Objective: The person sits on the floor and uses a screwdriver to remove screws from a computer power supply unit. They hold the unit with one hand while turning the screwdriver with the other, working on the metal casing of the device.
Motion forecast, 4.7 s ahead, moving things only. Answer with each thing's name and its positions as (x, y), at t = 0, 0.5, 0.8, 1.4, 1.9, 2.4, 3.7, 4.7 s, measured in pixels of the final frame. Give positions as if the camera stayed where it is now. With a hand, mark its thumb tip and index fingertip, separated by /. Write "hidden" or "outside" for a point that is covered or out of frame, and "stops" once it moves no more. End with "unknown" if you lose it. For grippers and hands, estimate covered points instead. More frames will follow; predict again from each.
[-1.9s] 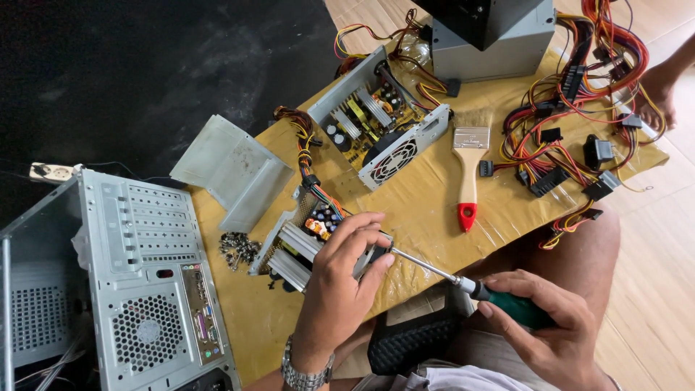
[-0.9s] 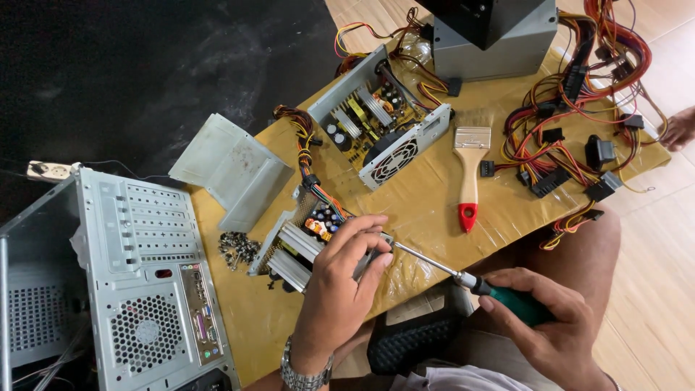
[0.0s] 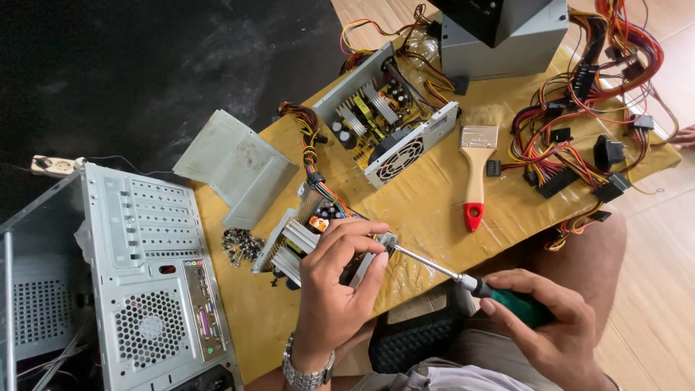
green-handled screwdriver: (476, 286) (445, 250) (401, 224) (379, 227) (384, 227) (387, 228) (390, 228) (382, 239)
small dark screw: (391, 247) (381, 246) (348, 256) (264, 318) (243, 333) (245, 337) (250, 293) hidden
left hand: (382, 250)/(381, 255) (376, 246)/(373, 256) (342, 258)/(341, 269) (262, 320)/(259, 328) (245, 331)/(239, 337) (246, 335)/(236, 343) (251, 297)/(247, 299) (263, 309)/(251, 297)
right hand: (485, 305)/(492, 286) (456, 271)/(455, 254) (419, 243)/(412, 230) (405, 242)/(396, 241) (404, 241)/(401, 243) (406, 238)/(403, 243) (408, 240)/(408, 243) (406, 256)/(399, 252)

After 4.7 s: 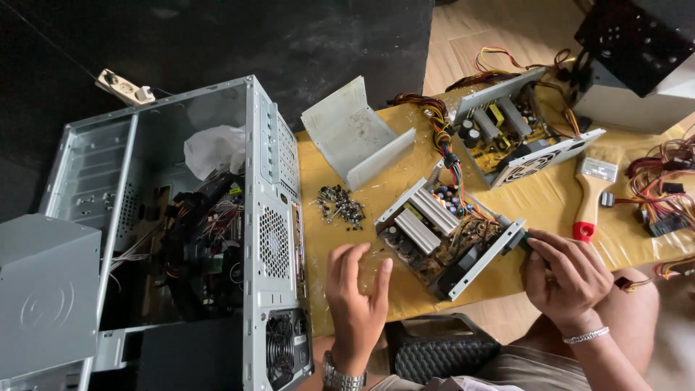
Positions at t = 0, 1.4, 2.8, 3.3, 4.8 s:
green-handled screwdriver: (513, 228) (531, 226) (553, 244) (589, 342) (565, 315)
left hand: (387, 261)/(370, 248) (467, 310)/(448, 283) (493, 266)/(487, 255) (506, 256)/(505, 237) (503, 256)/(503, 242)
right hand: (541, 248)/(528, 244) (507, 263)/(545, 241) (574, 279)/(571, 257) (601, 355)/(581, 337) (573, 337)/(573, 301)

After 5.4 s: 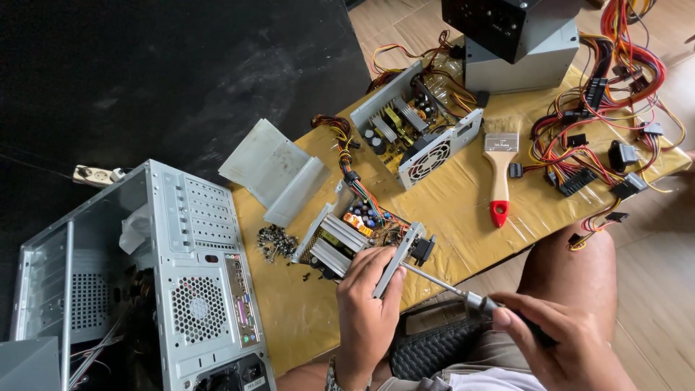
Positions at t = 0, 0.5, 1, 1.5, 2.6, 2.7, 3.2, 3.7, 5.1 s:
green-handled screwdriver: (484, 304) (486, 305) (489, 301) (494, 301) (513, 294) (512, 293) (496, 304) (468, 326) (486, 307)
left hand: (399, 266)/(395, 249) (400, 266)/(393, 248) (402, 265)/(397, 258) (402, 262)/(407, 256) (409, 260)/(411, 263) (413, 259)/(411, 261) (312, 293)/(309, 290) (342, 321)/(338, 304) (406, 298)/(384, 289)
right hand: (498, 325)/(496, 294) (491, 322)/(493, 310) (493, 317)/(500, 302) (497, 314)/(501, 300) (514, 311)/(530, 297) (515, 310)/(529, 296) (503, 321)/(512, 302) (472, 341)/(479, 324) (504, 311)/(493, 301)

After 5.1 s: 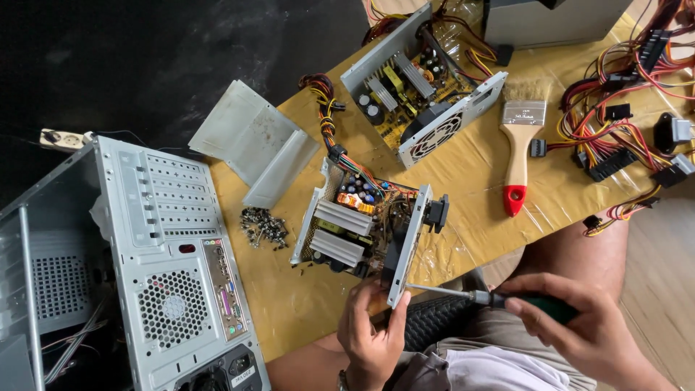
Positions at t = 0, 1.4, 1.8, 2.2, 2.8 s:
right hand: (512, 307)/(501, 294) (513, 332)/(502, 310) (502, 309)/(516, 340) (513, 304)/(497, 305) (513, 305)/(502, 299)

